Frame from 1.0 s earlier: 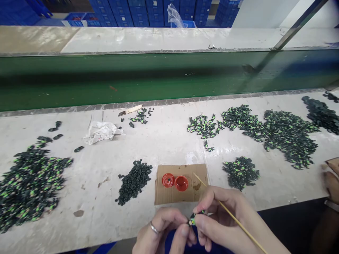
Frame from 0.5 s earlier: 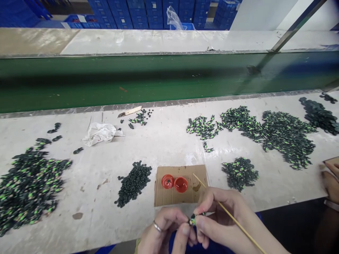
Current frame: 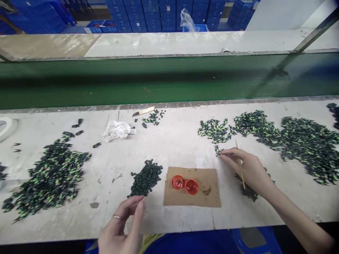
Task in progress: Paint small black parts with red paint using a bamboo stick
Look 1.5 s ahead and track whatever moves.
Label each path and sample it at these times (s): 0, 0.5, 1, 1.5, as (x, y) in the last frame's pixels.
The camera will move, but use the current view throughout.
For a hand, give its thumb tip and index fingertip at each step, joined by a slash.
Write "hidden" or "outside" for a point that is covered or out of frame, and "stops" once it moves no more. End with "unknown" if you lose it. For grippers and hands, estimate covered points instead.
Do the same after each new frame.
bamboo stick: (240, 167) (253, 169) (256, 181) (254, 189)
right hand: (221, 154)/(222, 156) (231, 159)/(230, 158) (233, 167)/(231, 167) (230, 173)/(227, 172)

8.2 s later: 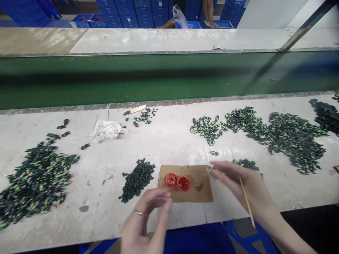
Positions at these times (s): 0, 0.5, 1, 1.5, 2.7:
bamboo stick: (246, 196) (242, 161) (246, 169) (246, 173) (207, 189)
small black and green part: (210, 169) (215, 151) stops
right hand: (209, 176)/(207, 175) (223, 153)/(222, 151) (226, 163)/(224, 161) (227, 166)/(224, 164) (194, 183)/(190, 195)

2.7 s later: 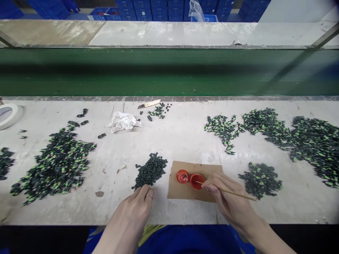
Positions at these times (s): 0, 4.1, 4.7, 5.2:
bamboo stick: (226, 190) hidden (252, 219) (248, 165)
small black and green part: hidden hidden (219, 230) (229, 156)

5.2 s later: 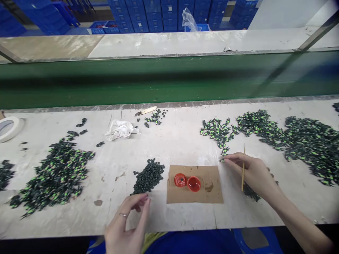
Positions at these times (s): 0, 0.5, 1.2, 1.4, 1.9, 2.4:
bamboo stick: (243, 167) (256, 160) (266, 184) (271, 196) (251, 195) (221, 190)
small black and green part: (222, 159) (233, 161) stops
tiny black piece: hidden hidden (156, 194) (155, 193) (164, 199) (175, 205)
left hand: (145, 202)/(145, 199) (149, 193)/(151, 190) (151, 197)/(154, 196) (151, 197)/(152, 196) (149, 194)/(153, 200) (169, 205)/(174, 212)
right hand: (224, 157)/(226, 160) (236, 154)/(235, 154) (243, 164)/(231, 162) (244, 169)/(240, 171) (225, 184)/(215, 193) (206, 182)/(205, 195)

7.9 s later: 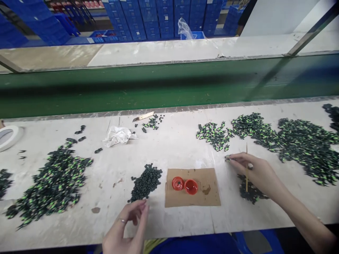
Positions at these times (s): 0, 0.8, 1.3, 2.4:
bamboo stick: (247, 168) (255, 183) (274, 207) (220, 194)
tiny black piece: hidden (144, 203) (147, 197) (182, 210)
right hand: (228, 159)/(231, 159) (236, 172)/(235, 171) (242, 172)/(227, 170) (196, 188)/(201, 197)

